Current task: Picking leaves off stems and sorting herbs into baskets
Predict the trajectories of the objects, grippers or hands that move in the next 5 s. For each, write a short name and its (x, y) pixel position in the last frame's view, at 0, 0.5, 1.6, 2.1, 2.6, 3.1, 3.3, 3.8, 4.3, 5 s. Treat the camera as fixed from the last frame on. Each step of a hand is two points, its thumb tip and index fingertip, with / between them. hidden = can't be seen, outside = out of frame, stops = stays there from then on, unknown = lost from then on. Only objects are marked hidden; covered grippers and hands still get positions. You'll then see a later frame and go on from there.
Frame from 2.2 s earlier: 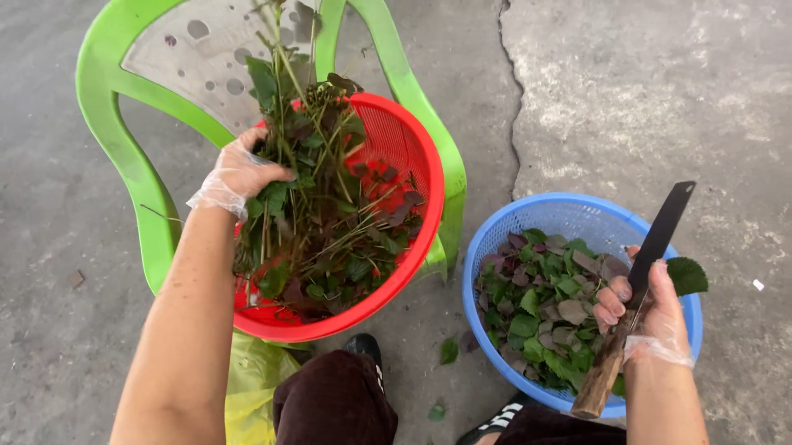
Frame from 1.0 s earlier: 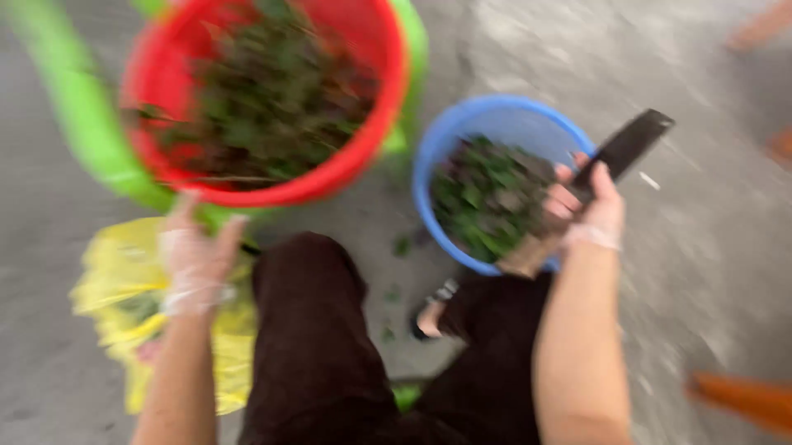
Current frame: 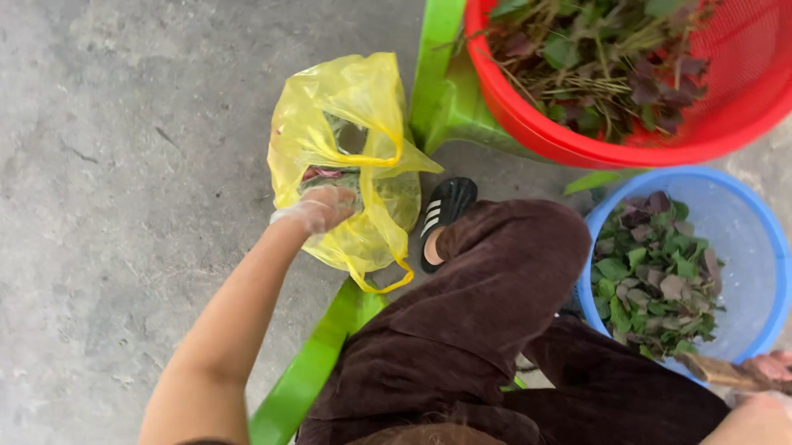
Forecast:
large knife with wooden handle: (749, 376) (767, 398) (760, 379) (754, 396) (787, 400) outside outside outside outside outside
clear plastic bag: (346, 133) (346, 133) (368, 145) (369, 129) (386, 231) (741, 54) outside (739, 125) (712, 126) (693, 111)
bunch of green cilantro: hidden hidden hidden (369, 131) (389, 236) (719, 81) outside (702, 126) stops
yellow plastic bag: (346, 161) (358, 158) (359, 169) (372, 165) (354, 148) stops
round purplish perilla leaf: hidden hidden hidden hidden hidden hidden hidden (715, 59) (747, 20) outside
left hand: (354, 213)/(355, 197) (342, 174)/(346, 168) (368, 146)/(367, 148) (347, 117)/(344, 117) (324, 197)/(329, 167) outside outside (711, 51)/(697, 43) (749, 4)/(725, 0) (758, 95)/(762, 88)
right hand: outside outside outside/(773, 352) outside/(778, 360) outside outside outside outside outside outside

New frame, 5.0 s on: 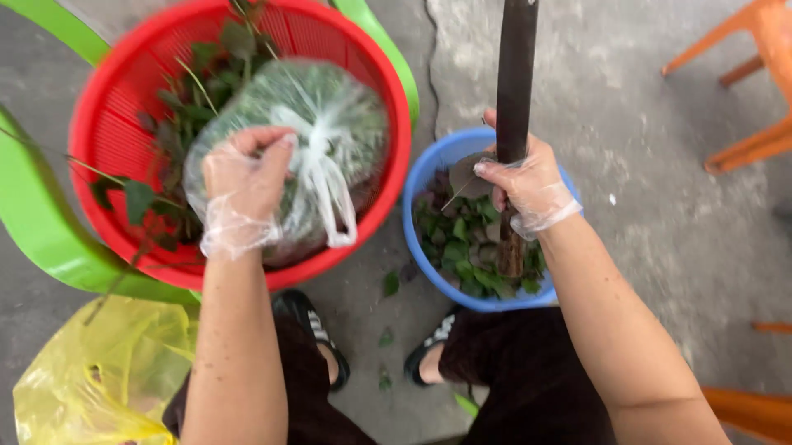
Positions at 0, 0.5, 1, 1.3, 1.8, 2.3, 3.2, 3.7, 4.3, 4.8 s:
large knife with wooden handle: (512, 136) (505, 224) (566, 257) (590, 246) (604, 248) (634, 231) (465, 243) (511, 268) (507, 254) (293, 128)
clear plastic bag: (297, 155) (310, 183) (295, 174) (295, 174) (295, 174) (295, 174) (295, 174) (295, 174) (295, 174) (292, 200)
round purplish perilla leaf: (469, 176) (473, 241) hidden hidden hidden hidden hidden hidden hidden hidden
small green leaf: (390, 284) (390, 284) (390, 284) (390, 284) (392, 276) (395, 267) hidden hidden hidden hidden
left hand: (285, 144)/(286, 135) (335, 188)/(320, 160) (424, 312)/(419, 295) (394, 315)/(372, 298) (396, 296)/(389, 293) (396, 276)/(392, 276) (425, 281)/(412, 291) (429, 282)/(413, 290) (376, 242)/(369, 241) (328, 223)/(322, 219)
right hand: (478, 167)/(486, 125) (483, 237)/(487, 212) (558, 204)/(579, 185) (576, 207)/(563, 200) (605, 220)/(598, 195) (632, 200)/(631, 188) (471, 256)/(472, 250) (503, 261)/(497, 273) (494, 245)/(493, 250) (339, 184)/(309, 120)

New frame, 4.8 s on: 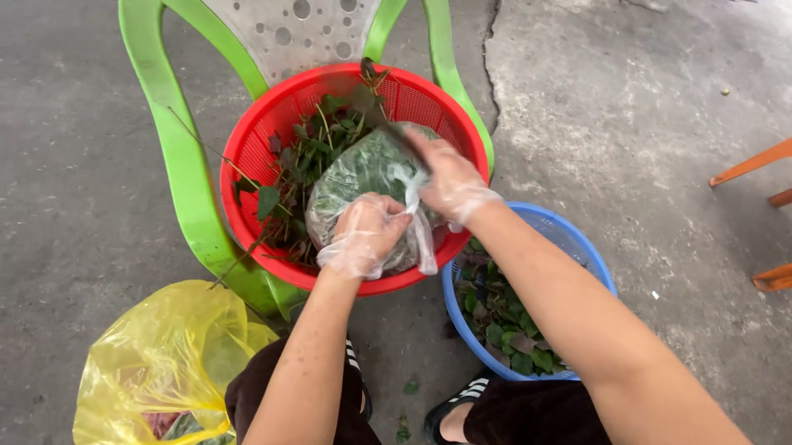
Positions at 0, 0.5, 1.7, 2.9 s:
large knife with wooden handle: (398, 136) (529, 112) hidden (415, 53)
clear plastic bag: (377, 198) (392, 190) (359, 98) (336, 140)
bunch of green cilantro: (371, 192) (392, 196) (351, 80) (336, 150)
left hand: (410, 219)/(402, 217) (305, 233)/(287, 278) (361, 146)/(334, 129) (268, 57)/(277, 63)
right hand: (426, 187)/(412, 132) (504, 124)/(512, 104) unknown

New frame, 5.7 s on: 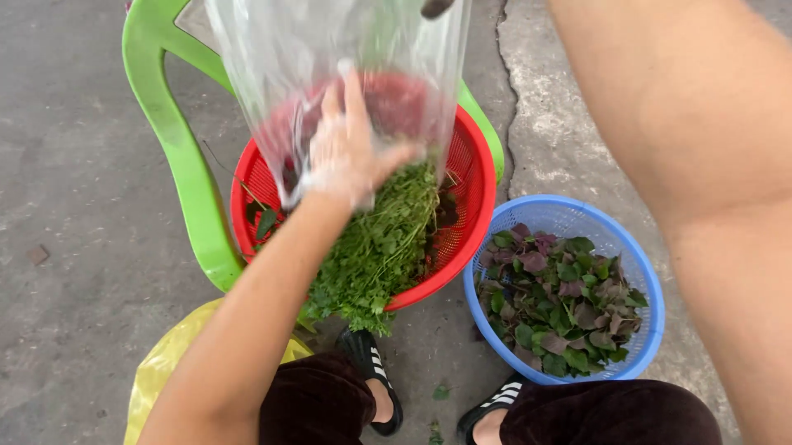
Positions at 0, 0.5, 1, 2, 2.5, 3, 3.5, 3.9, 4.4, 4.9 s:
large knife with wooden handle: hidden hidden (520, 49) (465, 116) (518, 180) (457, 148) (475, 153) (500, 146) (514, 137) (565, 150)
clear plastic bag: hidden (373, 44) (408, 50) (375, 102) (390, 124) (386, 139) (362, 152) (379, 150) (384, 153) (404, 174)
left hand: (422, 155)/(345, 60) (411, 9)/(410, 23) outside (393, 196)/(321, 142) (238, 108)/(241, 113) (355, 167)/(353, 136) (414, 276)/(378, 230) (377, 249)/(373, 251) (320, 196)/(240, 139) (277, 121)/(270, 102)

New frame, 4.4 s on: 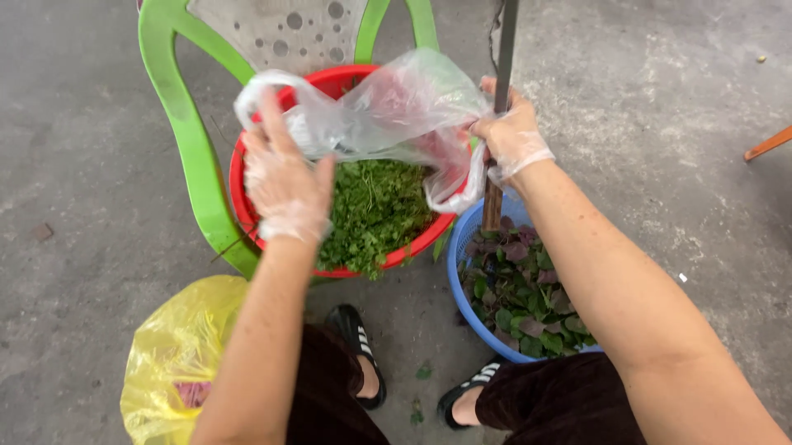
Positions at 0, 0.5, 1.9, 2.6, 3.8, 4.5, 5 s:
large knife with wooden handle: (501, 105) (539, 98) (674, 271) (512, 288) (425, 172) stops
clear plastic bag: (384, 117) (404, 129) (523, 279) (466, 306) (462, 328) (484, 313) (485, 309)
left hand: (327, 157)/(260, 95) (291, 83)/(285, 69) (430, 223)/(446, 248) (442, 270)/(477, 258) (399, 300)/(422, 293) (410, 329)/(399, 323) (406, 309)/(392, 301)
right hand: (471, 128)/(481, 83) (478, 137)/(486, 83) (629, 289)/(649, 266) (482, 288)/(489, 281) (484, 175)/(508, 137) (545, 254)/(533, 250) (579, 263)/(578, 259)

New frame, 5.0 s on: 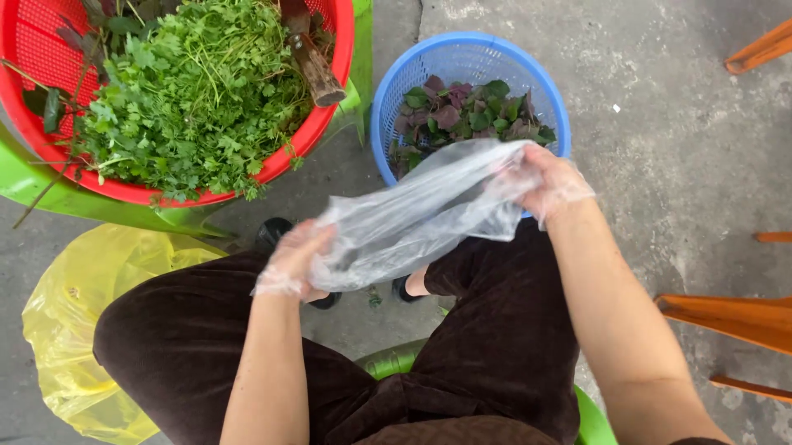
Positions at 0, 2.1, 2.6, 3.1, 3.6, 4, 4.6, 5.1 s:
large knife with wooden handle: (309, 52) (323, 54) (297, 41) outside (420, 2) (455, 21) (462, 19) (466, 1)
clear plastic bag: (421, 216) (413, 182) stops
bunch of green cilantro: (198, 105) (198, 105) (217, 108) (229, 108) (227, 103) (190, 86) (190, 86) (235, 100)
left hand: (334, 232)/(322, 225) (317, 162)/(309, 152) (139, 109)/(132, 74) (104, 67)/(103, 58) (165, 83)/(163, 83) (123, 55)/(99, 42) (172, 171)/(157, 173) (212, 71)/(180, 50)
right hand: (524, 148)/(524, 144) (328, 76)/(330, 31) (317, 73)/(333, 49) (411, 99)/(380, 38) (384, 28)/(393, 36) (418, 46)/(426, 12) (427, 53)/(434, 12) (428, 45)/(438, 7)

